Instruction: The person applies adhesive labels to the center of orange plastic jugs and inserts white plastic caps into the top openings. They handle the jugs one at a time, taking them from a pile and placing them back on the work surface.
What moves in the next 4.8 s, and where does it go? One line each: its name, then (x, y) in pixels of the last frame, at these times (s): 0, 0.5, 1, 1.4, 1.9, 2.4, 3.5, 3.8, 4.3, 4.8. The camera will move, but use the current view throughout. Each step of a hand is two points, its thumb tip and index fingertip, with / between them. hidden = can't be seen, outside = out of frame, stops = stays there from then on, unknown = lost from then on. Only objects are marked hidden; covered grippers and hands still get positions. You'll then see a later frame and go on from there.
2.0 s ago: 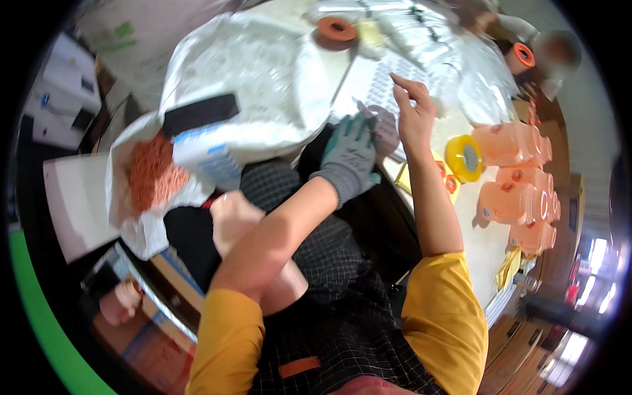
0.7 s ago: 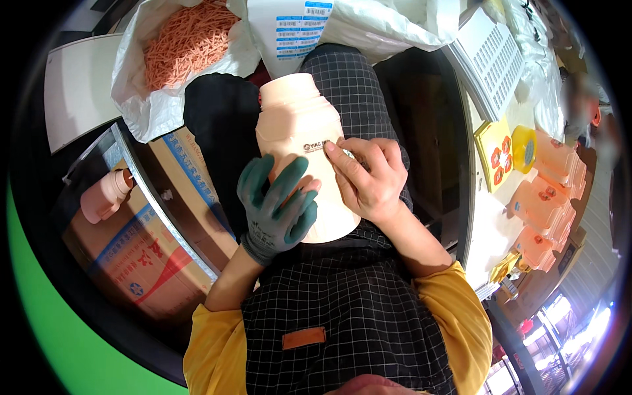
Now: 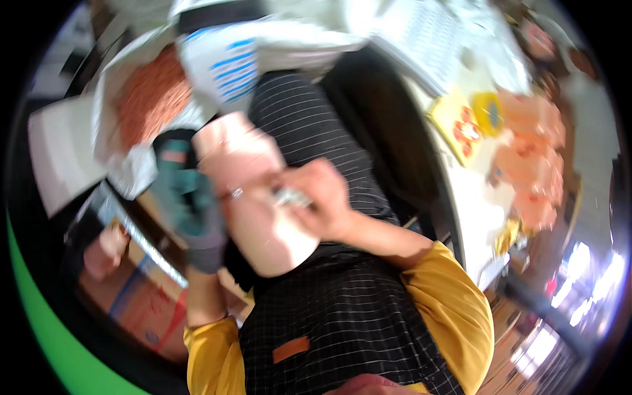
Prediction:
orange plastic jug: (255, 196) (258, 181) (254, 151) (254, 151) (262, 169) (276, 162) (463, 137) (487, 161) (484, 123) (484, 123)
small craft knife: (290, 197) (418, 156) (474, 140) (511, 129) hidden hidden (508, 225) (498, 207) (487, 191) (487, 192)
orange flower sticker: hidden (470, 117) (470, 117) (426, 120) (341, 134) (265, 171) (460, 134) (478, 134) (495, 134) (495, 134)
left hand: (208, 179)/(186, 157) (215, 108)/(202, 81) (430, 159)/(447, 130) (432, 161)/(447, 131) (360, 244)/(361, 215) (302, 218)/(253, 198) (359, 233)/(350, 194) (350, 210)/(354, 176) (267, 96)/(264, 73) (322, 112)/(323, 91)
right hand: (285, 201)/(277, 181) (439, 149)/(446, 139) (457, 137)/(461, 134) (484, 133)/(488, 122) (367, 153)/(358, 137) (297, 180)/(274, 174) (481, 190)/(491, 191) (489, 181)/(498, 187) (469, 184)/(480, 186) (469, 181)/(486, 186)

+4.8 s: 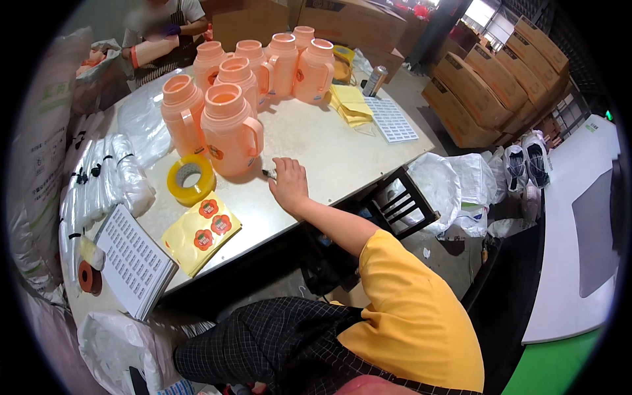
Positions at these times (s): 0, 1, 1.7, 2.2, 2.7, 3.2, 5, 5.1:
left hand: (208, 332)/(192, 328) (227, 392)/(218, 388) outside outside outside outside outside outside
right hand: (270, 181)/(274, 159) (231, 194)/(235, 174) (265, 367)/(253, 370) (265, 363)/(253, 360) outside outside outside outside

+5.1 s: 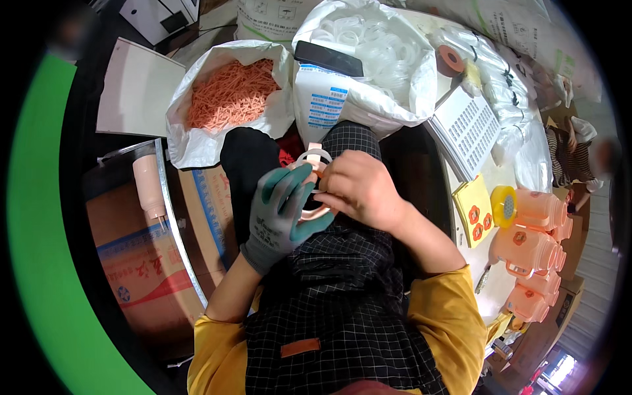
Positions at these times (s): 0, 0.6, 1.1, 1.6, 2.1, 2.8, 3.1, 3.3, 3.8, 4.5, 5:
orange plastic jug: (314, 193) (309, 187) (314, 193) (317, 194) (325, 208) (317, 198) (317, 198) (317, 198) (326, 208) (311, 215) (344, 215)
small blue and white label: hidden hidden hidden hidden hidden (335, 95) (337, 93) (331, 119) (311, 202) (271, 193) hidden
white plastic ring cap: (314, 166) (309, 177) (318, 184) (322, 185) (323, 212) (318, 209) (318, 209) (318, 209) hidden hidden hidden
left hand: (326, 212)/(312, 182) (308, 200)/(299, 182) (302, 186)/(296, 181) (312, 194)/(310, 181) (311, 183)/(309, 175) (314, 103)/(301, 74) (331, 94)/(329, 85) (316, 121)/(312, 113) (303, 210)/(296, 195) (265, 197)/(256, 193) (277, 227)/(274, 216)
right hand: (324, 197)/(327, 181) (312, 226)/(318, 203) (313, 225)/(328, 208) (312, 228)/(327, 209) (328, 190)/(340, 197) (335, 101)/(334, 94) (334, 101)/(333, 93) (351, 120)/(353, 111) (356, 263)/(364, 212) (341, 272)/(358, 211) (363, 183)/(373, 141)

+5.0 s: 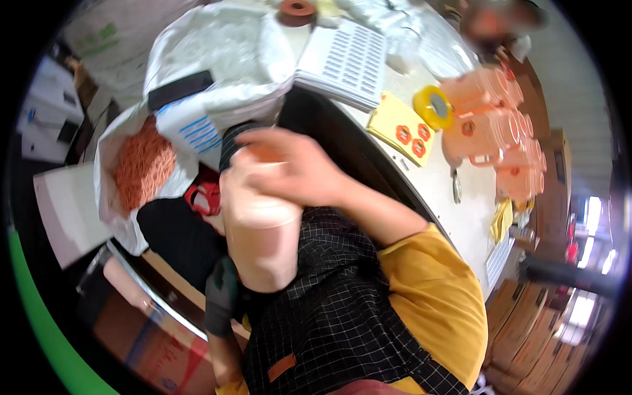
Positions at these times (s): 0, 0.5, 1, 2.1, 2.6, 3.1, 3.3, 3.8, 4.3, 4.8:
orange plastic jug: (261, 222) (234, 217) (236, 218) (236, 218) (240, 219) (245, 216) (246, 217) (234, 224) (235, 225) (222, 192)
small craft knife: (456, 185) (456, 185) hidden hidden (259, 201) (259, 198) (255, 205) (247, 225) (354, 168) (419, 135)
orange flower sticker: (424, 132) (424, 132) (424, 132) (424, 132) (424, 132) (424, 132) (424, 132) (424, 132) (424, 132) (404, 150)
small black logo label: hidden hidden hidden hidden (235, 207) (236, 205) (239, 203) (211, 217) hidden hidden
left hand: (226, 260)/(221, 250) (235, 213)/(214, 191) (327, 136)/(323, 96) (348, 145)/(335, 117) (246, 238)/(230, 229) (250, 240)/(248, 239) (251, 238)/(243, 230) (186, 198)/(172, 180) (212, 162)/(201, 137) (389, 138)/(391, 124)
right hand: (249, 187)/(246, 139) (417, 164)/(424, 156) (412, 125)/(416, 112) (347, 58)/(340, 47) (259, 210)/(240, 199) (258, 208)/(239, 198) (269, 198)/(251, 187) (251, 226)/(236, 210) (395, 168)/(395, 158) (415, 134)/(420, 135)

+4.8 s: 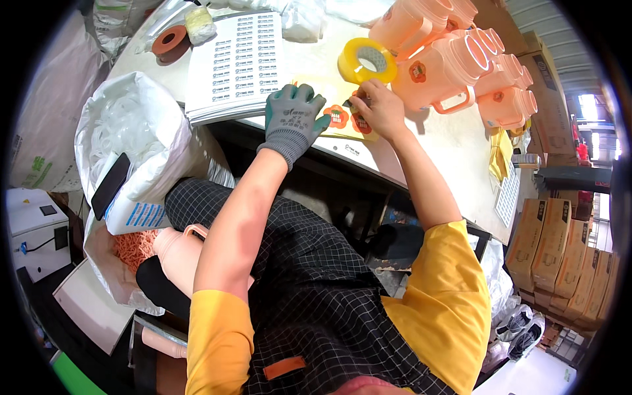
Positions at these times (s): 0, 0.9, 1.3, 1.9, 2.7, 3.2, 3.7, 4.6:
orange plastic jug: (183, 259) (189, 268) (200, 278) (197, 283) (304, 187) (441, 83) (459, 116) (459, 116)
orange plastic jug: hidden hidden hidden hidden (150, 379) (150, 379) (174, 335) (221, 339)
small craft knife: (357, 100) (284, 191) (199, 248) (200, 244) (407, 172) hidden hidden hidden
orange flower sticker: (337, 136) (270, 241) (201, 289) (201, 281) (292, 183) (384, 135) (444, 108) (444, 108)
left hand: (323, 120)/(319, 102) (269, 247)/(255, 232) (257, 295)/(199, 302) (260, 294)/(214, 288) (269, 285)/(236, 275) (276, 276)/(249, 257) (173, 323)/(168, 328) (220, 330)/(212, 324)
right hand: (353, 99)/(361, 97) (268, 225)/(273, 193) (197, 277)/(196, 250) (198, 269)/(189, 244) (367, 175)/(373, 162) (454, 115)/(467, 113) (452, 126)/(475, 133) (262, 228)/(251, 222)

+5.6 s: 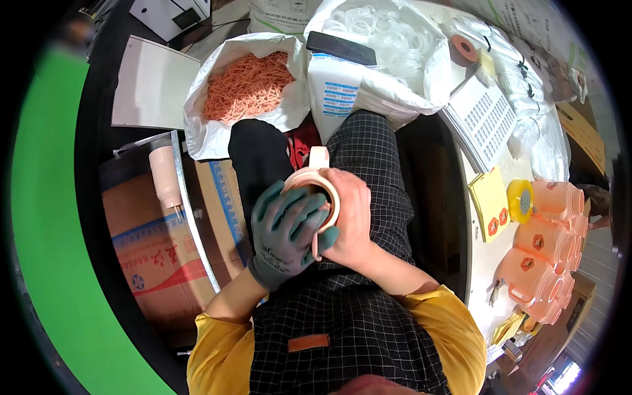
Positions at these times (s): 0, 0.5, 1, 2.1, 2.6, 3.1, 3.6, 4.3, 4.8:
orange plastic jug: (312, 197) (295, 132) (301, 138) (325, 167) (328, 164) (333, 179) (333, 179) (351, 204) (330, 198)
small blue and white label: hidden hidden hidden hidden hidden hidden hidden (358, 193) (294, 171)
left hand: (335, 226)/(325, 201) (310, 176)/(260, 117) (324, 198)/(280, 142) (315, 191)/(308, 173) (307, 170)/(312, 154) (311, 110)/(285, 79) (330, 91)/(316, 64) (347, 200)/(344, 191) (283, 172)/(281, 168)
right hand: (306, 216)/(333, 169) (276, 171)/(295, 117) (395, 67)/(399, 64) (319, 215)/(322, 188) (316, 201)/(325, 188) (376, 172)/(388, 149) (341, 93)/(343, 81) (392, 221)/(375, 212) (351, 265)/(376, 197)

